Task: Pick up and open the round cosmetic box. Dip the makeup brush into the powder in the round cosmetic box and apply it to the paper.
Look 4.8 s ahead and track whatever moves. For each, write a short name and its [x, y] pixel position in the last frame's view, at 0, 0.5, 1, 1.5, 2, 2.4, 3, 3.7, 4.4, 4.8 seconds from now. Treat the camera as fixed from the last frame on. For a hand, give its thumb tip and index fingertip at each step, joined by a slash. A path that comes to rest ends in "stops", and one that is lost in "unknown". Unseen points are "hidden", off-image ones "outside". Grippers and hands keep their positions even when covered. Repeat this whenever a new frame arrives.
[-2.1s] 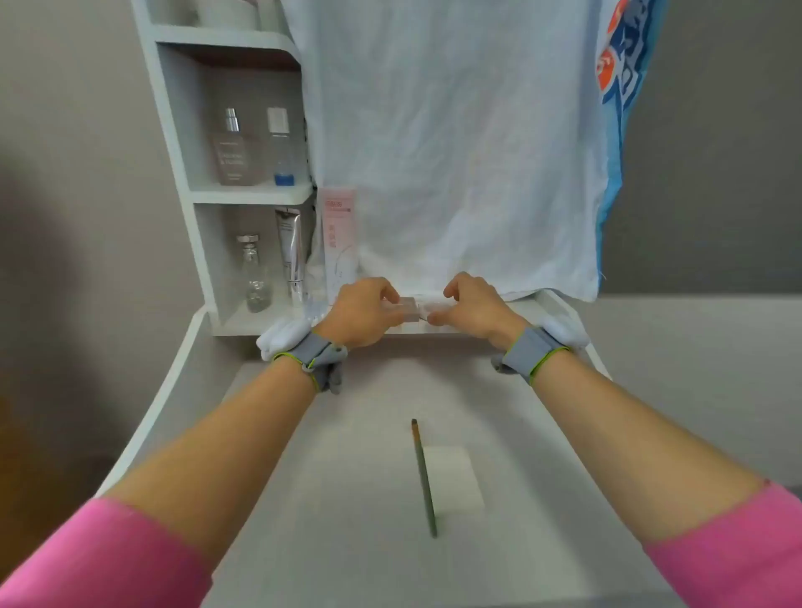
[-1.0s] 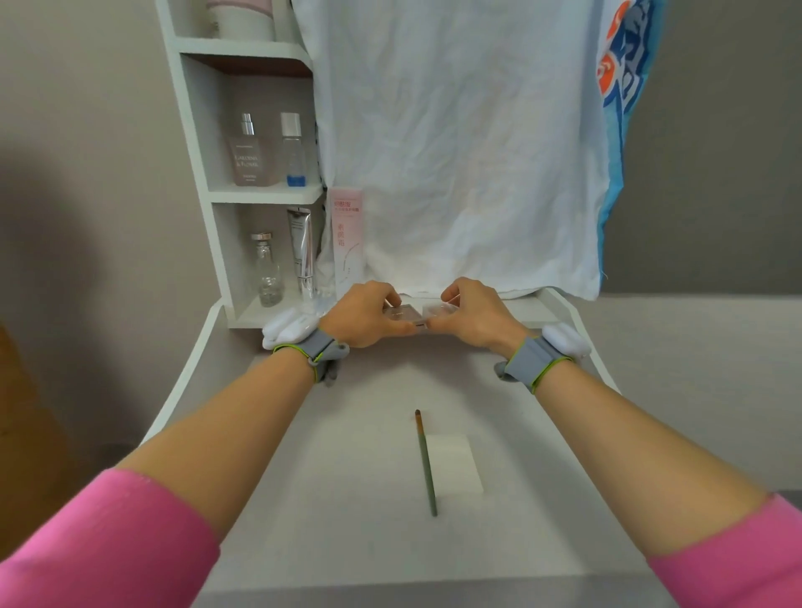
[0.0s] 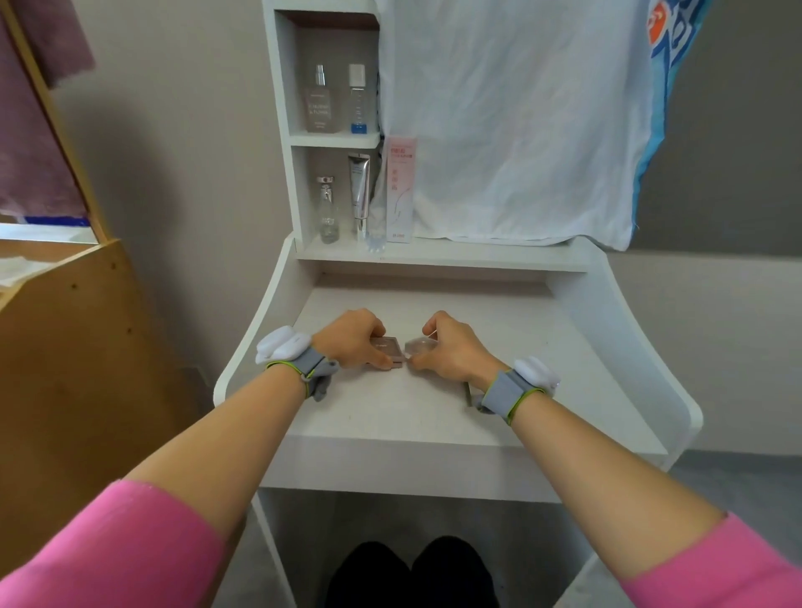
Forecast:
round clear powder compact: [419, 347] [421, 348] [417, 315] [419, 310] [412, 314] [408, 315] [413, 319] [434, 332] [423, 332] [416, 330]
left hand: [394, 362]/[371, 351] [384, 364]/[376, 343] [403, 300]/[416, 318] [408, 290]/[428, 312] [404, 281]/[428, 307] [402, 283]/[422, 313] [408, 291]/[423, 318] [433, 318]/[448, 317] [409, 288]/[449, 323] [400, 287]/[441, 321]
right hand: [408, 359]/[425, 332] [410, 357]/[428, 331] [408, 326]/[425, 307] [411, 319]/[419, 298] [412, 324]/[411, 306] [412, 324]/[407, 320] [421, 323]/[424, 331] [453, 282]/[439, 284] [463, 319]/[465, 325] [449, 352]/[460, 342]

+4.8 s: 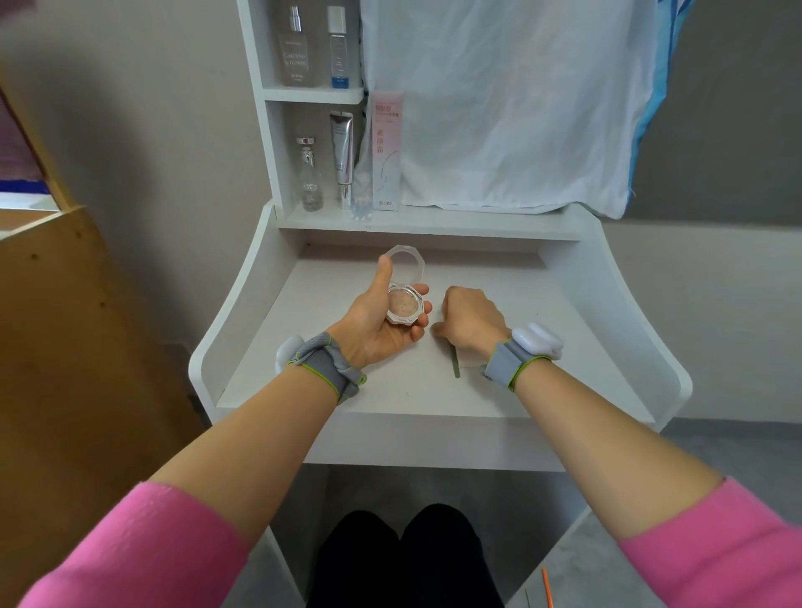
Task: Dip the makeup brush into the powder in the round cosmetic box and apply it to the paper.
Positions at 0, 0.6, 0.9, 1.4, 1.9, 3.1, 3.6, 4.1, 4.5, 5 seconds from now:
round clear powder compact: [403, 302] [390, 300] [394, 300] [410, 303] [418, 305] [419, 307] [420, 308] [421, 308] [422, 312] [422, 305]
green makeup brush: [452, 351] [422, 309] [437, 316] [491, 275] [484, 273] [460, 288] [468, 287] [528, 283] [531, 307] [531, 306]
left hand: [387, 257]/[430, 293] [371, 255]/[416, 290] [372, 255]/[419, 288] [388, 260]/[433, 291] [394, 263]/[443, 293] stops
right hand: [439, 325]/[450, 314] [423, 312]/[432, 299] [442, 289]/[440, 280] [457, 280]/[452, 262] [462, 267]/[452, 278] [441, 288]/[456, 290] [443, 285]/[457, 289] [501, 273]/[506, 275] [501, 293]/[505, 295] [495, 299]/[491, 301]

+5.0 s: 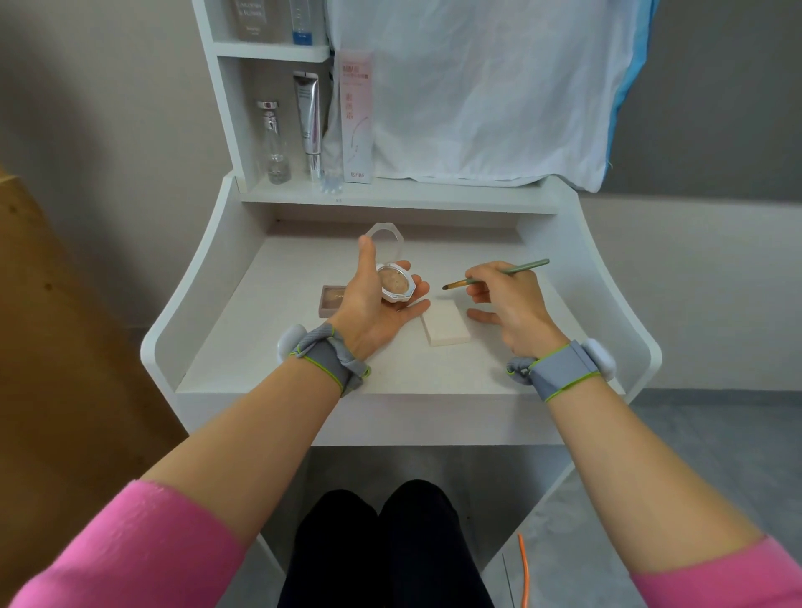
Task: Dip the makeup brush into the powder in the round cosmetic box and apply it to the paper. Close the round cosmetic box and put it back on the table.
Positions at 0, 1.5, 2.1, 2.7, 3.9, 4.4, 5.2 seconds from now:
green makeup brush: [496, 275] [474, 273] [474, 274] [479, 273] [492, 254] [463, 242] [430, 278]
left hand: [370, 237]/[416, 268] [369, 240]/[411, 272] [369, 240]/[412, 273] [369, 240]/[411, 273] [359, 239]/[404, 269] [367, 245]/[422, 278] [348, 258]/[409, 278]
right hand: [469, 274]/[466, 276] [454, 280]/[463, 280] [456, 281]/[466, 281] [463, 282]/[473, 281] [466, 248]/[462, 256] [445, 235]/[424, 240] [391, 296]/[400, 285]

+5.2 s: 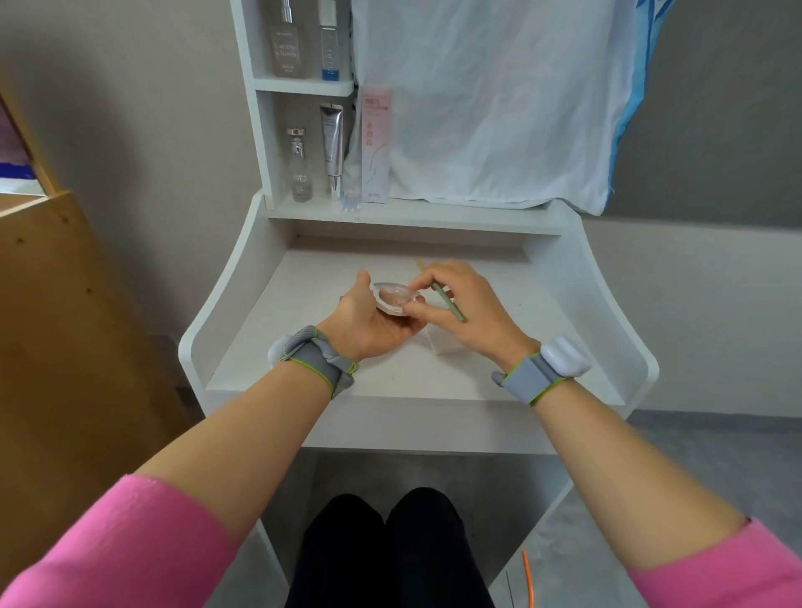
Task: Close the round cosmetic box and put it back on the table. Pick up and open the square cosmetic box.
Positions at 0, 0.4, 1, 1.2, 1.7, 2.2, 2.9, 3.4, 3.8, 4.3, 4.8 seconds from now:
square eyeshadow palette: [351, 304] [351, 304] [351, 304] [351, 304] [351, 304] [351, 304] [356, 305] [343, 301] [346, 298] [346, 287] [379, 298]
green makeup brush: [441, 291] [421, 303] [426, 305] [428, 302] [420, 290] [416, 288] [401, 286] [371, 296] [377, 292] [385, 277] [423, 254]
left hand: [366, 271]/[422, 291] [369, 277]/[426, 292] [379, 275]/[429, 294] [377, 269]/[423, 297] [382, 266]/[417, 295] [365, 294]/[358, 287] [345, 290]/[349, 285] [331, 300]/[336, 286] [329, 283]/[338, 287] [340, 261]/[388, 278] [368, 259]/[419, 285]
right hand: [405, 306]/[413, 297] [398, 323]/[408, 302] [402, 301]/[414, 301] [395, 314]/[408, 298] [386, 317]/[406, 286] [390, 317]/[407, 288] [373, 312]/[389, 283] [348, 321]/[360, 293] [351, 316]/[367, 290] [357, 306]/[371, 274] [401, 247]/[405, 256]

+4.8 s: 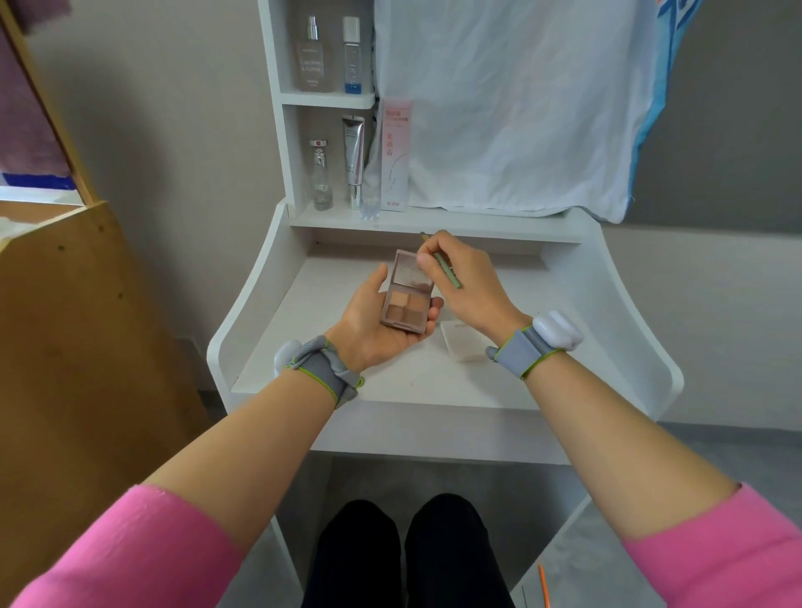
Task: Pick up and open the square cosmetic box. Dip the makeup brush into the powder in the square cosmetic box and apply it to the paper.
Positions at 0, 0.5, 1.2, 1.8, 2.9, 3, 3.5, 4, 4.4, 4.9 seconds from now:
square eyeshadow palette: [407, 306] [421, 311] [406, 305] [405, 303] [404, 306] [404, 307] [419, 314] [428, 324] stops
green makeup brush: [442, 262] [472, 248] [459, 282] [453, 286] [456, 289] [463, 288] [503, 283] [509, 310] [499, 313] [506, 312]
left hand: [388, 267]/[438, 292] [401, 270]/[442, 293] [379, 279]/[428, 289] [383, 276]/[423, 283] [383, 277]/[424, 283] [383, 276]/[423, 284] [393, 281]/[429, 294] [400, 287]/[432, 305] stops
right hand: [422, 256]/[425, 264] [458, 230]/[441, 247] [441, 264]/[441, 282] [432, 275]/[448, 287] [433, 280]/[449, 292] [440, 278]/[453, 290] [484, 275]/[500, 282] [494, 310]/[503, 310] [483, 314]/[495, 315] [490, 314]/[501, 314]

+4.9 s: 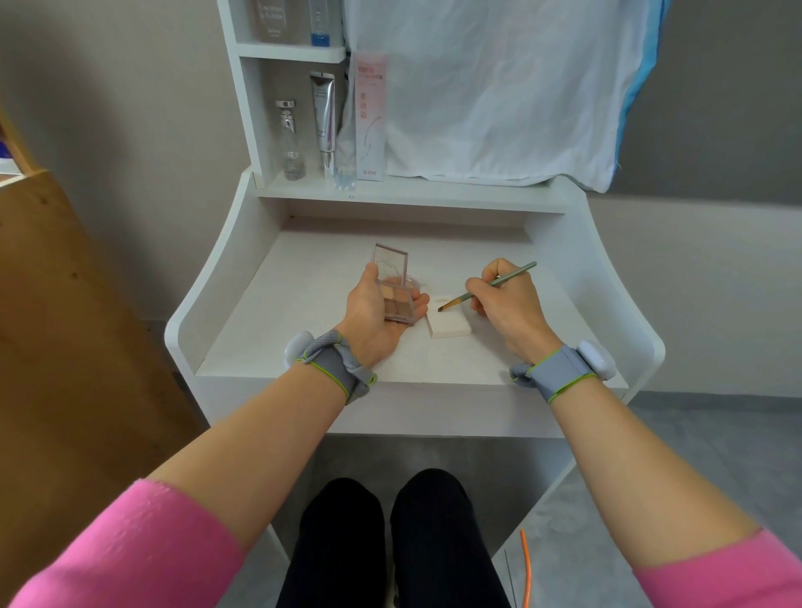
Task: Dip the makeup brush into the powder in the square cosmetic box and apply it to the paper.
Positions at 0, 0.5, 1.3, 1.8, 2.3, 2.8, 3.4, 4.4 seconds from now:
green makeup brush: [487, 286] [481, 285] [480, 285] [481, 287] [494, 275] [498, 255] [450, 258] [469, 263]
right hand: [471, 288]/[482, 288] [465, 286]/[476, 287] [464, 286]/[474, 285] [466, 288]/[475, 284] [477, 276]/[487, 275] [477, 249]/[488, 253] [432, 243]/[442, 261] [441, 250]/[453, 263]

